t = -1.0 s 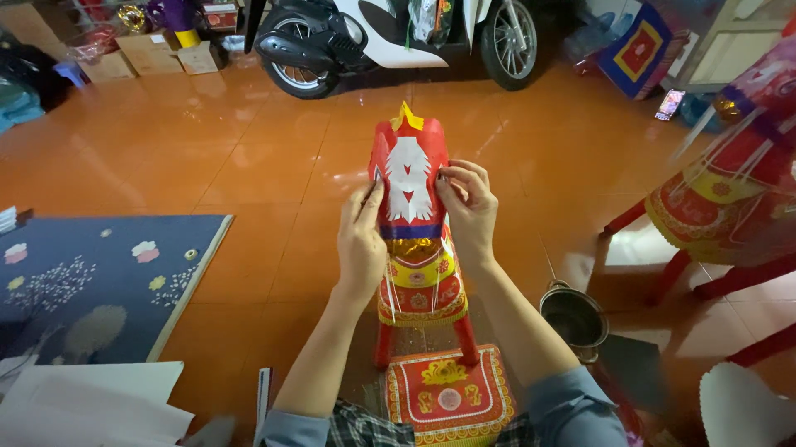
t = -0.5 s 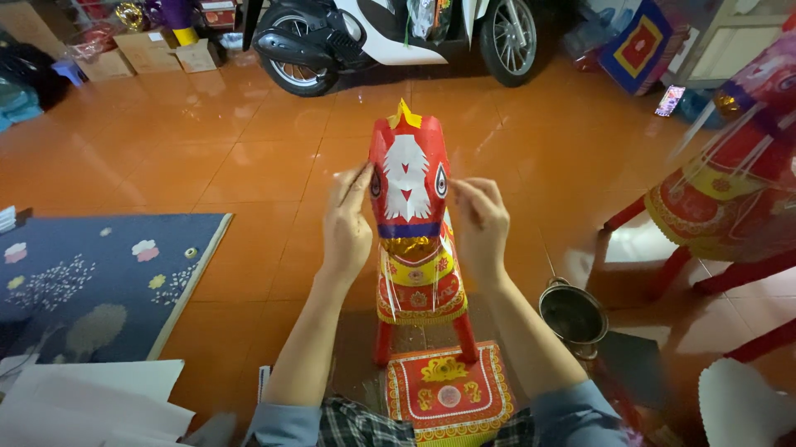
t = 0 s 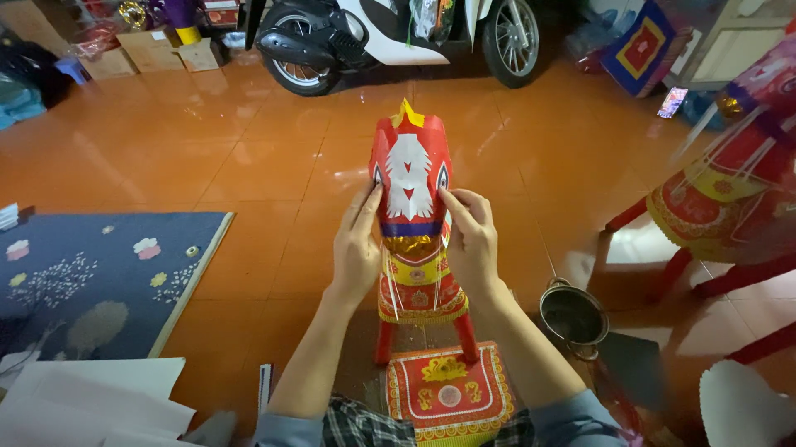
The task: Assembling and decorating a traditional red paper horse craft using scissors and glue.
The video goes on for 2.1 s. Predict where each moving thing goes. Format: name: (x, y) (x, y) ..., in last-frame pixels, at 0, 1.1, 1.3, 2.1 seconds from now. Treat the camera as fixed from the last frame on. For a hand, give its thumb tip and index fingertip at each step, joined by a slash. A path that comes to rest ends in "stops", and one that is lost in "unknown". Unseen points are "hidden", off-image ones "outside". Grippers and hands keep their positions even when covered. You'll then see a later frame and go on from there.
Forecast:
left hand: (363, 222)/(383, 185) (357, 236)/(373, 214) (346, 272)/(353, 254) (376, 399)/(379, 392)
right hand: (457, 210)/(441, 192) (472, 229)/(464, 210) (481, 275)/(480, 263) (520, 380)/(519, 379)

